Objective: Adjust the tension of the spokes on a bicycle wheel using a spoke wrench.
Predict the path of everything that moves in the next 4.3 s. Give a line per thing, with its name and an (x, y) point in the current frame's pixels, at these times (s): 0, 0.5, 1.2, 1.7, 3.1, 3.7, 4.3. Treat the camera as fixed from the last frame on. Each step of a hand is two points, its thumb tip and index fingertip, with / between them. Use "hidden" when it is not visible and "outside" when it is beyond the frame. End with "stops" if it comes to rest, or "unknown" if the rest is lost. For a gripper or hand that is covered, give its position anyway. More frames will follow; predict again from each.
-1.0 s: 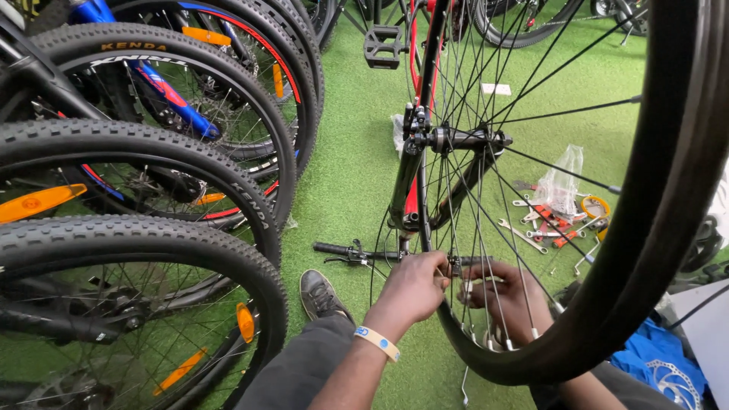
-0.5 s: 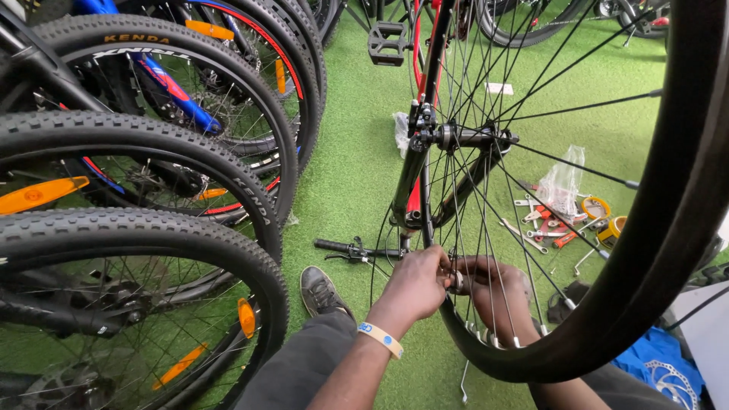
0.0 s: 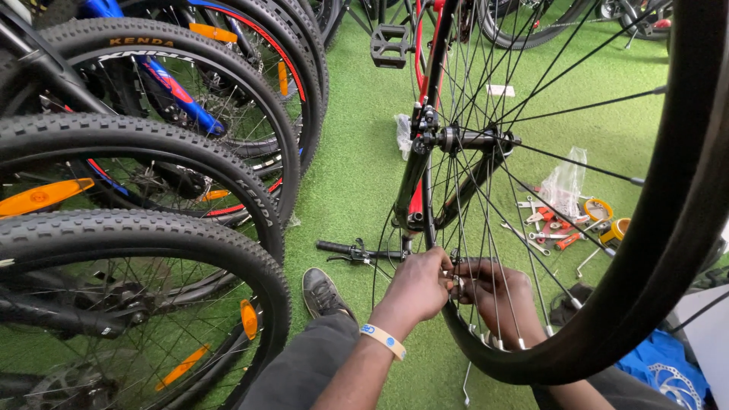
left hand: (447, 293)/(449, 274) (442, 293)/(450, 278) (446, 291)/(453, 278) (444, 292)/(453, 280) (448, 292)/(450, 280) (448, 300)/(453, 280) (458, 284)/(449, 274)
right hand: (462, 286)/(455, 275) (458, 296)/(463, 280) (456, 291)/(470, 283) (462, 295)/(470, 282) (460, 297)/(464, 280) stops

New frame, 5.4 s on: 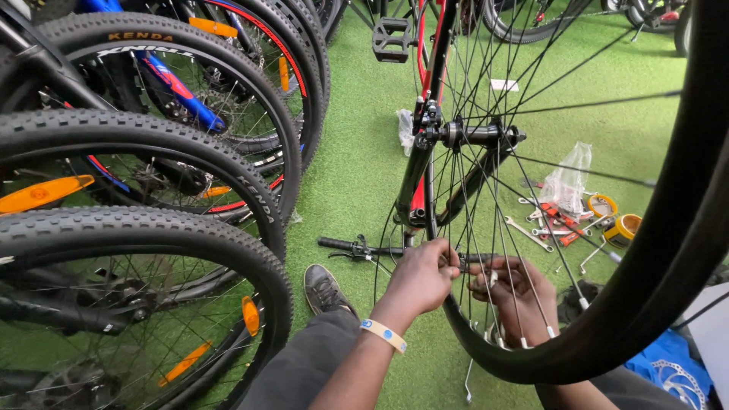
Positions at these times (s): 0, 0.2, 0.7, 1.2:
small silver spoke wrench: (491, 278) (474, 282) (459, 280) (457, 288)
right hand: (479, 277)/(484, 268) (469, 287)/(470, 272) (455, 279)/(456, 269) (459, 294)/(451, 276)

